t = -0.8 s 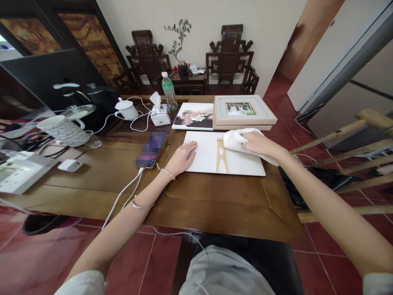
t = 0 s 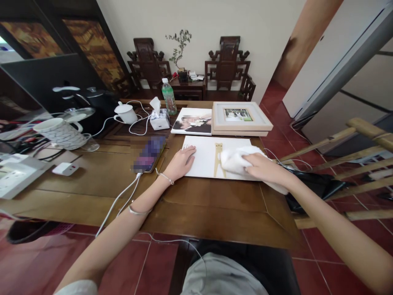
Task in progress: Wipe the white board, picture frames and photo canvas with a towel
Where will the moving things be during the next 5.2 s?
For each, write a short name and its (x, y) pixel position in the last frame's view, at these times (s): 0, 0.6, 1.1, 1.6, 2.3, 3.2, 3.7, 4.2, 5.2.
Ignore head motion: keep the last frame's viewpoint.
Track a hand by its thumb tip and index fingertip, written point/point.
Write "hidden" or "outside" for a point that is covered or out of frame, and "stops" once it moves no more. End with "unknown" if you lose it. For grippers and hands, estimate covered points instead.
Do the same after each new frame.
white towel: (241, 161) (224, 169) (218, 140) (224, 173) (220, 158) (203, 159) (205, 142) (217, 142) (242, 141)
left hand: (194, 157)/(198, 151) (194, 157)/(198, 152) (194, 157)/(198, 152) (194, 157)/(199, 152) (194, 157)/(199, 152) (179, 140)/(188, 138) (194, 157)/(200, 152) stops
right hand: (248, 168)/(242, 169) (220, 190)/(209, 192) (213, 149)/(207, 150) (218, 192)/(209, 196) (211, 174)/(202, 171) (200, 179)/(195, 182) (197, 140)/(195, 139) unknown

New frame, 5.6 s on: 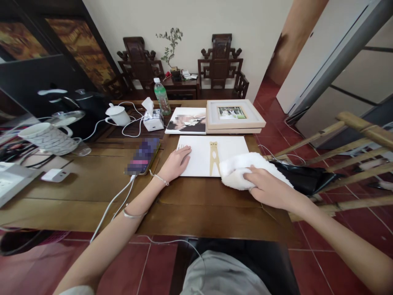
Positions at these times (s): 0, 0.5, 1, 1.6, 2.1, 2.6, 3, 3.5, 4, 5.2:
white towel: (246, 170) (232, 138) (245, 171) (232, 140) (237, 161) (216, 143) (215, 161) (214, 148) (214, 151) (198, 148)
left hand: (189, 157)/(194, 152) (189, 157)/(194, 152) (190, 157)/(194, 152) (189, 157)/(193, 151) (189, 157)/(193, 151) (189, 156)/(192, 148) (188, 156)/(191, 147) (188, 156)/(191, 147) (188, 156)/(191, 147) (176, 143)/(184, 138)
right hand: (252, 184)/(244, 187) (233, 142)/(227, 143) (253, 184)/(245, 188) (236, 142)/(230, 142) (244, 167)/(240, 169) (210, 154)/(203, 155) (213, 174)/(208, 177) (210, 160)/(203, 162) (209, 162)/(203, 164) (194, 162)/(187, 164)

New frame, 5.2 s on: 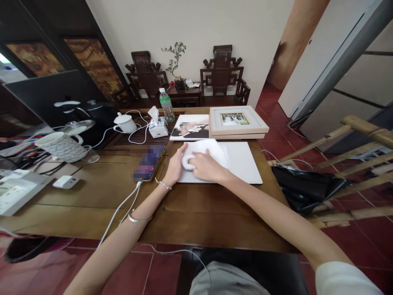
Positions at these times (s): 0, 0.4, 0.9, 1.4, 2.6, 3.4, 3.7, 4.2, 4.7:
white towel: (203, 154) (215, 157) (196, 143) (246, 148) (250, 174) (239, 159) (247, 177) (227, 148) (225, 170)
left hand: (181, 149)/(188, 145) (193, 159)/(196, 153) (193, 162)/(198, 156) stops
right hand: (198, 169)/(191, 171) (210, 165)/(207, 168) (186, 145)/(185, 142) (247, 151)/(241, 151) (252, 179)/(247, 183) (244, 166)/(239, 169) (253, 186)/(249, 191) (222, 155)/(213, 154) (223, 186)/(212, 187)

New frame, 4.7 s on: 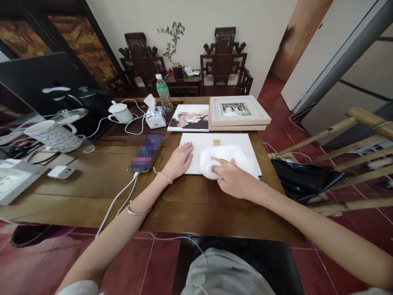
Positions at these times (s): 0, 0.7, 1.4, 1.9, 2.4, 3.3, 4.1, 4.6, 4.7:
white towel: (224, 161) (222, 166) (215, 142) (214, 157) (200, 155) (207, 134) (243, 153) (238, 138) (241, 145)
left hand: (192, 154)/(196, 148) (192, 155)/(196, 148) (190, 153)/(193, 145) (190, 154)/(194, 145) (175, 139)/(184, 134) (192, 154)/(197, 148) stops
right hand: (222, 177)/(211, 179) (218, 185)/(207, 186) (210, 155)/(201, 156) (210, 170)/(203, 174) (197, 173)/(189, 177) (205, 132)/(202, 131) (251, 161)/(249, 164) (240, 142)/(237, 144) (244, 152)/(242, 154)

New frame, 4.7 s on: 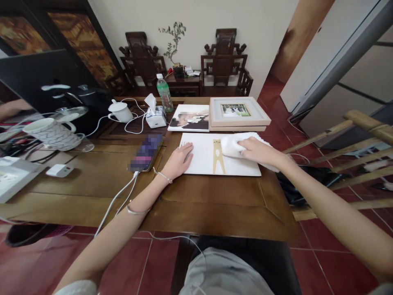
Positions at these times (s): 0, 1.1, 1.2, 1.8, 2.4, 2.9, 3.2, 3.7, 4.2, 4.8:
white towel: (241, 145) (243, 154) (248, 165) (227, 139) (226, 163) (219, 146) (222, 167) (214, 140) (214, 154) (199, 159)
left hand: (192, 154)/(195, 148) (192, 154)/(196, 148) (192, 154)/(196, 148) (192, 154)/(195, 147) (192, 154)/(196, 148) (192, 154)/(194, 146) (191, 154)/(194, 145) (190, 153)/(192, 144) (190, 153)/(193, 144) (178, 139)/(185, 136)
right hand: (243, 152)/(241, 155) (247, 161)/(243, 165) (254, 175)/(249, 179) (221, 144)/(215, 145) (225, 176)/(218, 179) (216, 161)/(206, 161) (219, 185)/(211, 190) (209, 154)/(201, 154) (209, 164)/(204, 168) (200, 175)/(195, 180)

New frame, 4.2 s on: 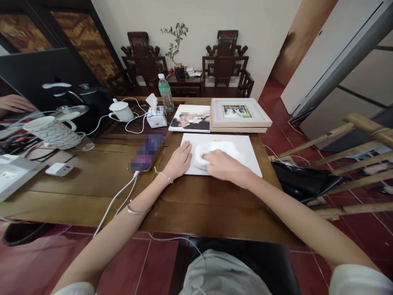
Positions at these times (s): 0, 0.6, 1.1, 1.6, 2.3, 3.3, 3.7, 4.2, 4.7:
white towel: (215, 155) (201, 159) (214, 138) (229, 150) (256, 173) (249, 170) (230, 140) (228, 171) (219, 138)
left hand: (191, 154)/(194, 145) (179, 139)/(186, 136) (192, 153)/(196, 147) (193, 155)/(196, 148) (193, 155)/(195, 148) (193, 155)/(195, 148) stops
right hand: (210, 165)/(206, 169) (201, 176)/(196, 181) (208, 140)/(204, 140) unknown

